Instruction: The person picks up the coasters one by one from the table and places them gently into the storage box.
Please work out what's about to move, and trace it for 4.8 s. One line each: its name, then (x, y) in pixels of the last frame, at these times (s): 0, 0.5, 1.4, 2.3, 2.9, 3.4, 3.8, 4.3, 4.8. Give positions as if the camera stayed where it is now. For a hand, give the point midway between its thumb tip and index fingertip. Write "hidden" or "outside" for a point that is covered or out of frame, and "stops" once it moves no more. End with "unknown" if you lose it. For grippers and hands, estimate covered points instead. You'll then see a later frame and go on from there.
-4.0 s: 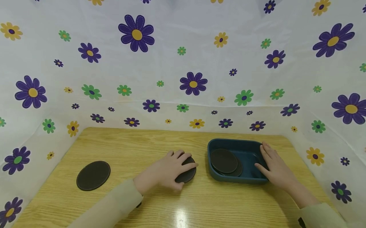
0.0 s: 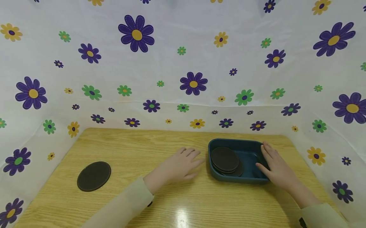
round black coaster: (94, 176) (94, 176) (94, 176) (94, 176) (94, 176) (96, 176) (96, 176) (98, 174) (108, 169)
left hand: (202, 166) (184, 171) (151, 176) (127, 177) (116, 174) (112, 172) (113, 172) (113, 171) (122, 167)

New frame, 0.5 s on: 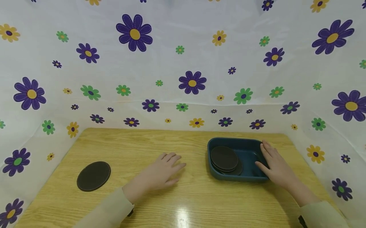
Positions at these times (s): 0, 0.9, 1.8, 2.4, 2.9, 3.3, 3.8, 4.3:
round black coaster: (94, 176) (94, 176) (94, 176) (94, 176) (95, 175) (95, 176) (97, 174) (107, 169)
left hand: (184, 170) (150, 176) (126, 177) (116, 174) (112, 172) (112, 172) (113, 171) (122, 167)

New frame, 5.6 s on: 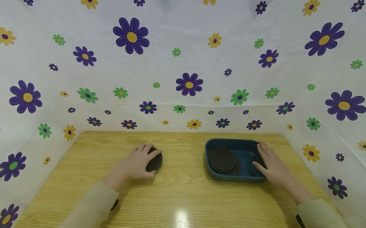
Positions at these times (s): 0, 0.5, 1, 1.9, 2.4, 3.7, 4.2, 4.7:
round black coaster: (149, 160) (167, 158) (184, 156) (209, 153) (220, 154) (225, 160) stops
left hand: (161, 160) (177, 160) (192, 158) (217, 156) (228, 157) (232, 159) (227, 156) (218, 154)

